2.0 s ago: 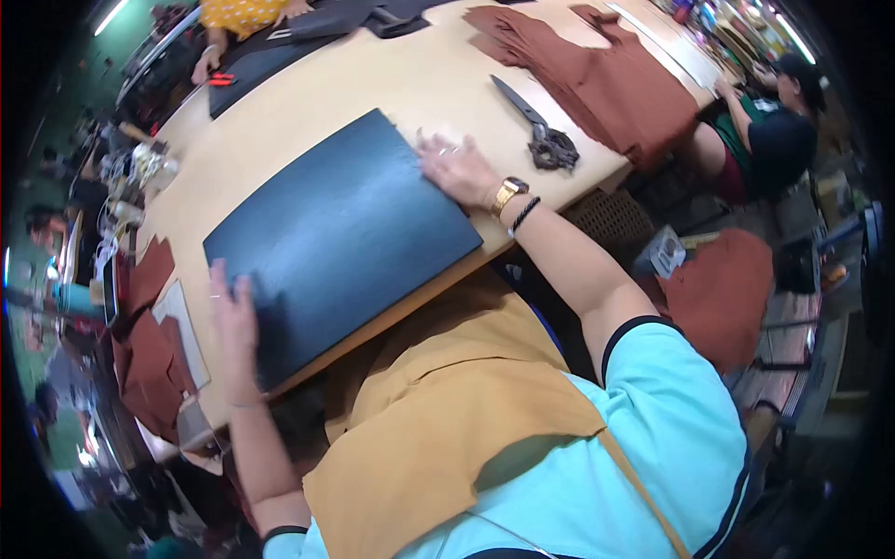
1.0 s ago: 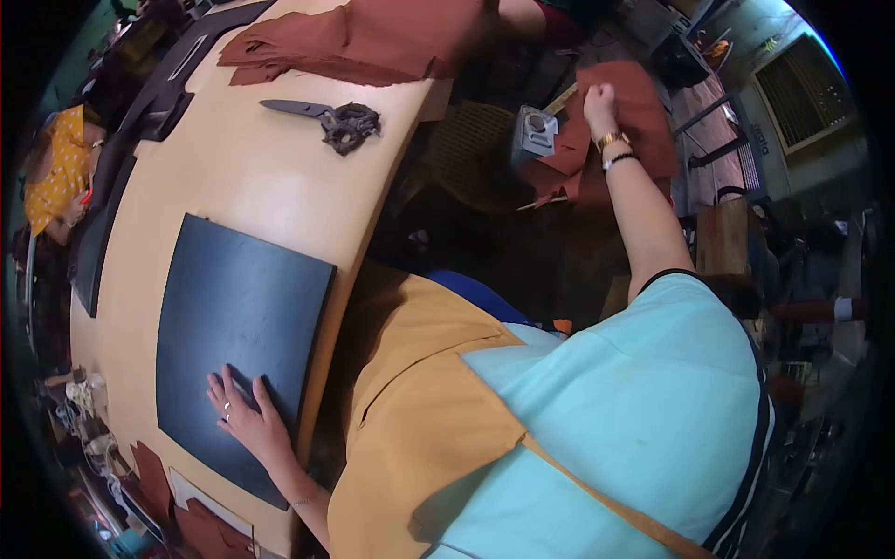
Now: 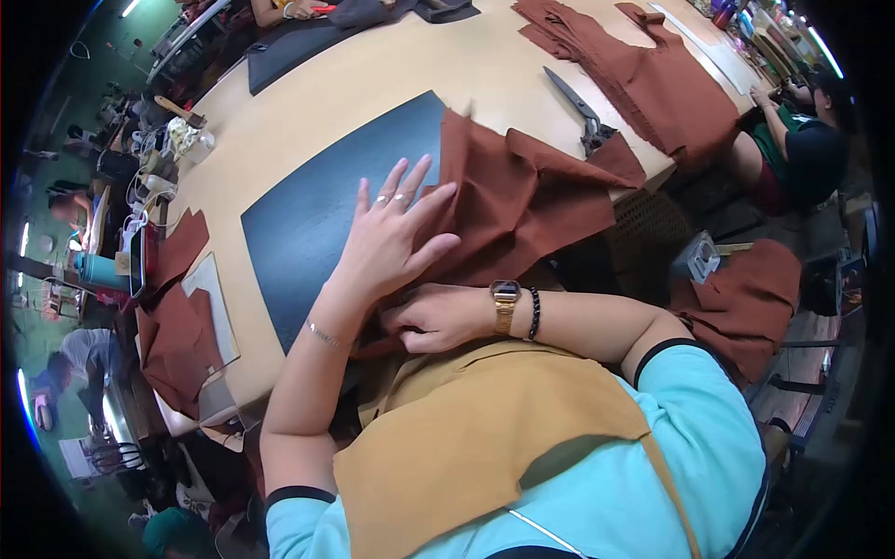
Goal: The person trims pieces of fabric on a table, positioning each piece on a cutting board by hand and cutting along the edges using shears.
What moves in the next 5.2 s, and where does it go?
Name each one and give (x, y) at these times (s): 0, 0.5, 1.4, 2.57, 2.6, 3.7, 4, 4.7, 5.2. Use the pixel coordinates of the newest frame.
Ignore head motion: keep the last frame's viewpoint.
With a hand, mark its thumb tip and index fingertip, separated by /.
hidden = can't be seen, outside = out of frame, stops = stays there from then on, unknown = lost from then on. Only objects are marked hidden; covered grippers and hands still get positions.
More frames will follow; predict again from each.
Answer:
rust-brown U-shaped fabric piece: (510, 203) (345, 251) (311, 246) (320, 249) (321, 251) (318, 247) (319, 246) (323, 241) (312, 242)
large dark metal shears: (587, 117) (587, 117) (588, 119) (545, 255) (545, 256) (538, 243) (539, 241) (519, 196) (384, 191)
left hand: (451, 241)/(444, 186) (248, 228)/(221, 220) (294, 256)/(270, 203) (457, 232)/(450, 201) (457, 232)/(450, 201) (462, 241)/(457, 207) (463, 243)/(456, 208) (453, 226)/(441, 192) (313, 252)/(279, 227)
right hand: (404, 336)/(401, 334) (510, 193)/(507, 178) (595, 143)/(605, 136) (555, 284)/(560, 289) (555, 284)/(560, 290) (545, 271)/(550, 276) (551, 272)/(555, 279) (529, 226)/(541, 216) (428, 214)/(427, 195)

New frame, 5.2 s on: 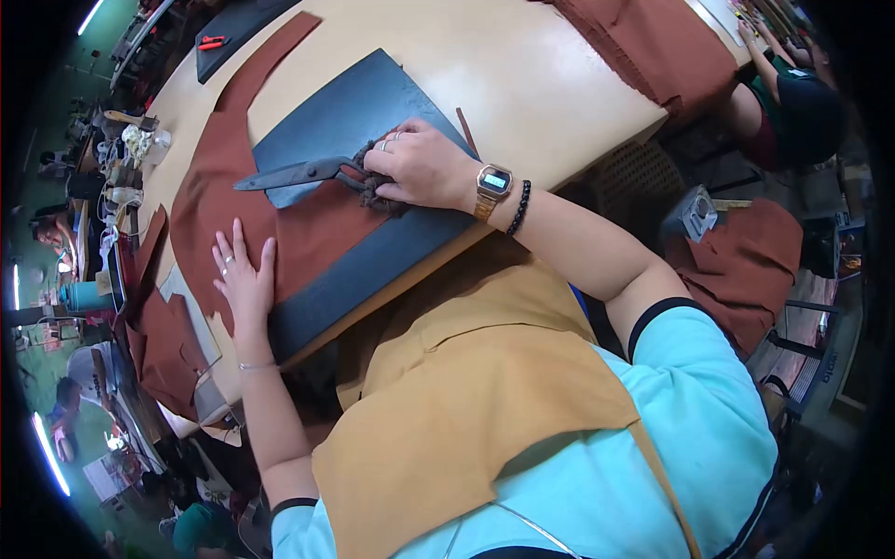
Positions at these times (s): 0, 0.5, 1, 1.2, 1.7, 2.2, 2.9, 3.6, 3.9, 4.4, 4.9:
rust-brown U-shaped fabric piece: (273, 231) (273, 147) (263, 158) (263, 161) (262, 169) (258, 199) (286, 231) (267, 215) (271, 213) (265, 229) (274, 238)
large dark metal shears: (333, 170) (346, 172) (353, 174) (348, 187) (402, 199) (481, 199) (473, 239) (481, 252) (487, 262) (477, 263) (464, 267)
left hand: (272, 244)/(235, 222) (267, 170)/(245, 136) (271, 214)/(233, 190) (266, 214)/(230, 183) (258, 220)/(223, 181) (385, 292)/(360, 240) (373, 310)/(386, 279) (345, 295)/(314, 256) (343, 276)/(301, 243) (369, 303)/(364, 274) (400, 314)/(394, 282)
right hand: (382, 190)/(378, 170) (388, 204)/(391, 185) (395, 198)/(393, 189) (392, 215)/(393, 212) (444, 224)/(450, 205) (512, 229)/(516, 240) (533, 247)/(537, 260) (543, 257)/(543, 270) (545, 267)/(543, 276) (533, 277)/(534, 285) (516, 289)/(521, 291)

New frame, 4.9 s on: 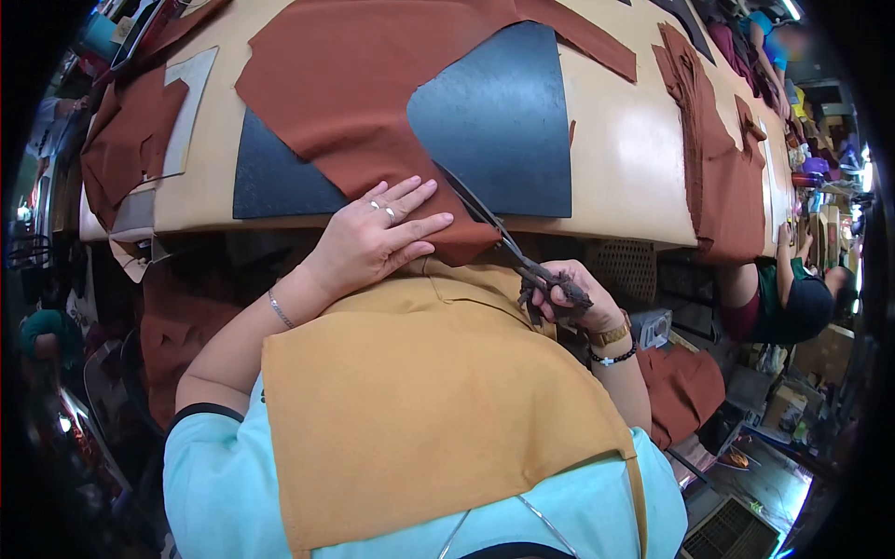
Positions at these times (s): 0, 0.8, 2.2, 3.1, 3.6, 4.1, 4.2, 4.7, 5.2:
rust-brown U-shaped fabric piece: (364, 91) (358, 97) hidden (381, 82) hidden hidden hidden (362, 99) (357, 104)
large dark metal shears: (512, 247) (498, 238) (494, 220) stops
left hand: (429, 250)/(446, 217) (401, 204)/(366, 119) unknown
right hand: (550, 296)/(542, 299) (534, 286)/(530, 288) (525, 262)/(526, 269) (513, 249)/(511, 262) (514, 254)/(512, 266) stops

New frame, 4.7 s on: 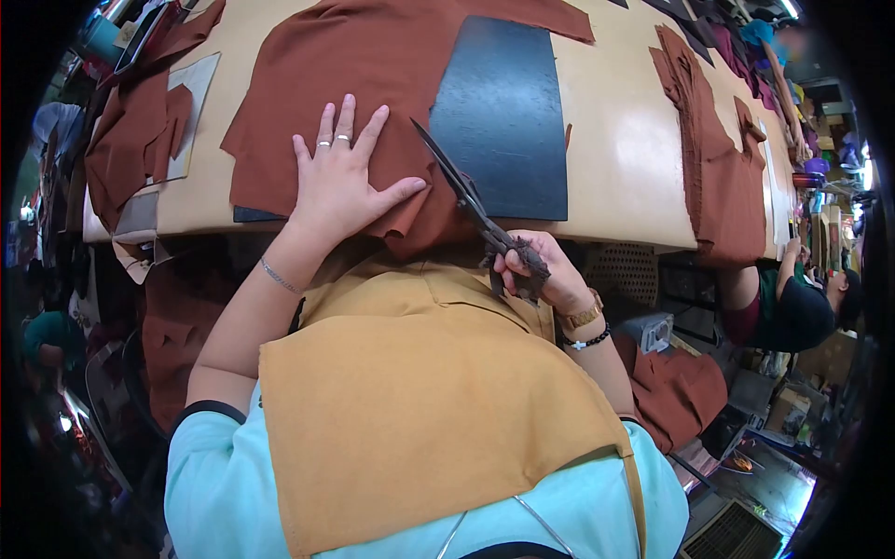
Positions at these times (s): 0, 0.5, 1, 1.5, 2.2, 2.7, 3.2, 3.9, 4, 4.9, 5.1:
rust-brown U-shaped fabric piece: (357, 105) (353, 110) (350, 112) (348, 115) (349, 111) (350, 109) (351, 113) (356, 126) (356, 126) (366, 135) (368, 137)
left hand: (411, 184)/(381, 107) (389, 150)/(390, 81) unknown
right hand: (500, 257)/(503, 266) (504, 259)/(506, 270) (503, 256)/(504, 269) (499, 258)/(498, 270) (498, 246)/(496, 262) (494, 249)/(492, 256) (496, 251)/(495, 262) (492, 241)/(490, 252) (492, 238)/(490, 250) (502, 243)/(496, 258) (502, 236)/(495, 250)

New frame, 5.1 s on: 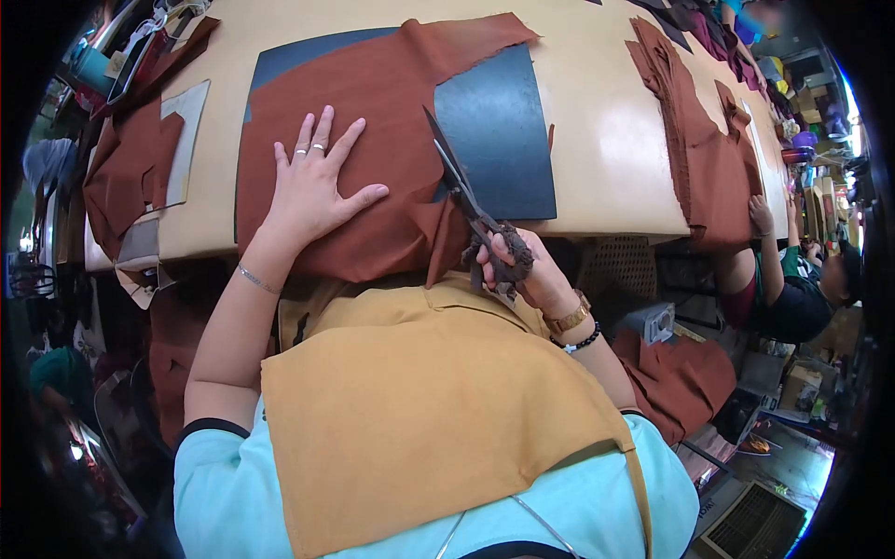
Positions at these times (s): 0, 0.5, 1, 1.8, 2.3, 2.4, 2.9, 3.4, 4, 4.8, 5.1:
rust-brown U-shaped fabric piece: (357, 154) (358, 159) (359, 165) (365, 164) (368, 164) (369, 165) (377, 168) hidden hidden (394, 195) (394, 191)
right hand: (491, 238)/(486, 253) (490, 256)/(493, 265) (494, 256)/(496, 266) (495, 240)/(493, 258) (494, 240)/(494, 257) (497, 245)/(496, 261) (498, 250)/(498, 263) (500, 255)/(500, 264) (499, 252)/(500, 263) (497, 246)/(495, 258) (499, 253)/(495, 261)

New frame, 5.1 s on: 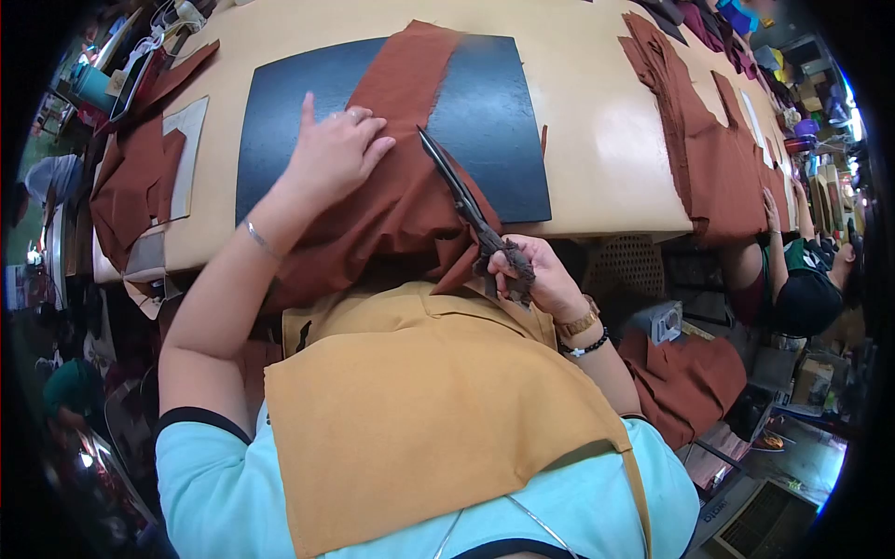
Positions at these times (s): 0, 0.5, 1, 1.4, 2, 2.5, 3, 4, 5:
rust-brown U-shaped fabric piece: (389, 198) (389, 196) (389, 201) (395, 202) (403, 203) (396, 199) (403, 204) hidden (419, 216)
large dark metal shears: (481, 226) (475, 219) (475, 222) (477, 222) (480, 223) (478, 221) (479, 219) (488, 224) (522, 205)
left hand: (392, 161)/(374, 126) (403, 176)/(398, 102) (405, 178)/(390, 108) (404, 178)/(386, 109) (414, 176)/(394, 124) (416, 163)/(395, 91) (421, 176)/(396, 106) unknown
right hand: (493, 257)/(491, 265) (491, 247)/(489, 259) (491, 255)/(493, 265) (490, 252)/(493, 264) (489, 253)/(486, 262) (489, 250)/(486, 262) (491, 249)/(487, 261) (492, 253)/(486, 258) (545, 224)/(520, 240)

